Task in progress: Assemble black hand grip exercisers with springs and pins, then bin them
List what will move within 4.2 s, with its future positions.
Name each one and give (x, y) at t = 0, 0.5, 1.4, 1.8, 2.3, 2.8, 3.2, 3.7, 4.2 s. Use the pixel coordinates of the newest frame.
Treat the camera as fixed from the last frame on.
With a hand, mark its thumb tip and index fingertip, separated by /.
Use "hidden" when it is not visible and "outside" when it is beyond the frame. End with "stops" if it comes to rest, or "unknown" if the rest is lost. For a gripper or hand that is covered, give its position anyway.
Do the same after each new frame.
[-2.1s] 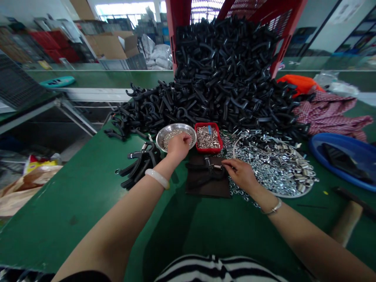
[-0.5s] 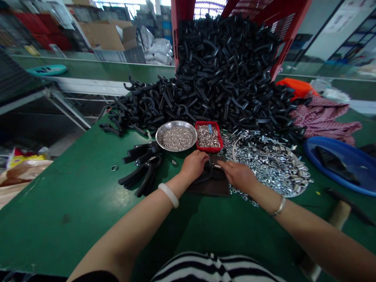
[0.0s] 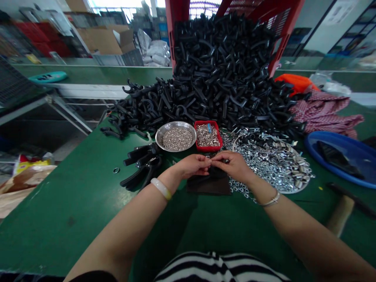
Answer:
left hand: (212, 164)/(210, 166) (202, 158)/(202, 157) (201, 162)/(203, 162) (204, 162)/(206, 160) (210, 164)/(211, 163) (213, 165)/(211, 166) (211, 165)/(210, 165) (211, 165)/(212, 165) (214, 165)/(216, 163)
right hand: (213, 163)/(211, 162) (213, 166)/(212, 167) (214, 168)/(211, 168) (214, 172)/(209, 169) (216, 178)/(213, 169) stops

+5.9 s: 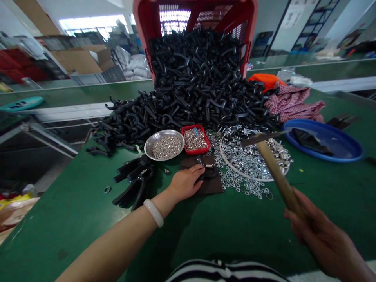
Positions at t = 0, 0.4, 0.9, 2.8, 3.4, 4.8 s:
black hand grip exerciser: (207, 170) (206, 170) (206, 170) (123, 163) hidden hidden
wooden-handled hammer: (280, 179) (250, 171) (238, 181) hidden hidden hidden
bunch of black hand grip exercisers: (134, 180) (134, 180) (134, 180) (134, 180) (133, 178) (124, 191)
left hand: (202, 181)/(205, 169) (201, 181)/(204, 170) (200, 180)/(203, 169) (126, 156)/(120, 158) (125, 170)/(128, 168) (127, 216)/(91, 180)
right hand: (290, 216)/(291, 191) (274, 209)/(269, 185) (270, 207)/(257, 185) (217, 164)/(213, 152) (134, 154)/(136, 150) (122, 209)/(132, 160)

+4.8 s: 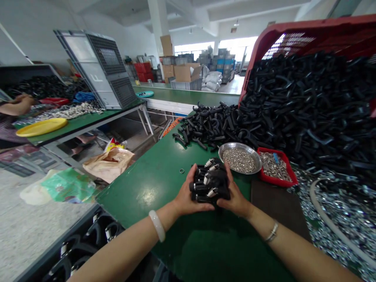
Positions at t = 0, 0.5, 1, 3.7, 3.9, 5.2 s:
bunch of black hand grip exercisers: (210, 183) (210, 185) (178, 211) outside outside outside
left hand: (211, 207)/(195, 163) (222, 206)/(199, 168) (190, 249)/(152, 195) outside unknown
right hand: (217, 200)/(226, 162) (217, 203)/(222, 165) (186, 218)/(186, 184) outside outside outside

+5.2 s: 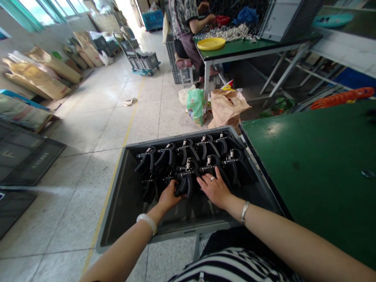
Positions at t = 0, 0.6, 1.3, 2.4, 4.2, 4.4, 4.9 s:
left hand: (184, 195)/(178, 183) (185, 193)/(182, 188) (183, 196)/(181, 186) (184, 191)/(184, 183) (189, 157)/(189, 150) (188, 154)/(189, 148) (189, 194)/(181, 183)
right hand: (203, 186)/(197, 178) (202, 178)/(196, 168) (196, 176)/(195, 166) (195, 180)/(191, 169) (190, 204)/(195, 207) (195, 193)/(196, 204) (197, 190)/(195, 192)

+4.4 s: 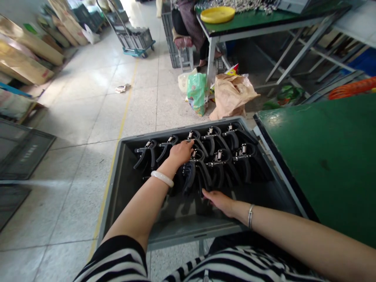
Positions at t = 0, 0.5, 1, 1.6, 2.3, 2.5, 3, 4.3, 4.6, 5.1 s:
left hand: (193, 149)/(193, 142) (195, 192)/(185, 180) (199, 182)/(190, 183) (191, 148)/(193, 145) (200, 156)/(200, 148) (202, 160)/(197, 154) (203, 158)/(199, 153) (189, 195)/(185, 184) (190, 190)/(187, 188) (189, 190)/(186, 188)
right hand: (201, 191)/(201, 202) (203, 188)/(201, 189) (205, 186)/(201, 190) (202, 193)/(206, 193) (202, 190)/(205, 191) (202, 189)/(208, 191) (199, 195)/(204, 193) (203, 207)/(202, 202) (199, 198)/(200, 192) (202, 198)/(205, 190)

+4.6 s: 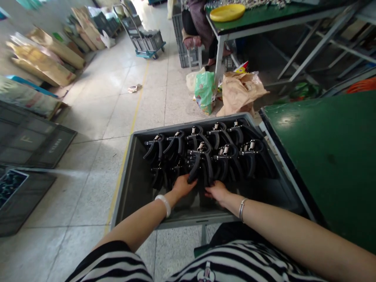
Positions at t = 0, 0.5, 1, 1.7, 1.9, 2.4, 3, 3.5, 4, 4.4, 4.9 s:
left hand: (195, 182)/(192, 180) (195, 183)/(192, 180) (195, 179)/(192, 180) (195, 174)/(193, 177) (194, 173)/(192, 176) (194, 174)/(197, 175) (195, 174)/(191, 173) (206, 158)/(203, 143) (213, 158)/(210, 143) (243, 129)/(238, 119) outside
right hand: (204, 189)/(205, 184) (207, 189)/(210, 183) (207, 193)/(208, 184) (208, 189)/(208, 185) (207, 189)/(207, 186) (204, 189)/(203, 186) (206, 184)/(206, 186) (207, 184)/(208, 186) (231, 199)/(227, 191) outside unknown

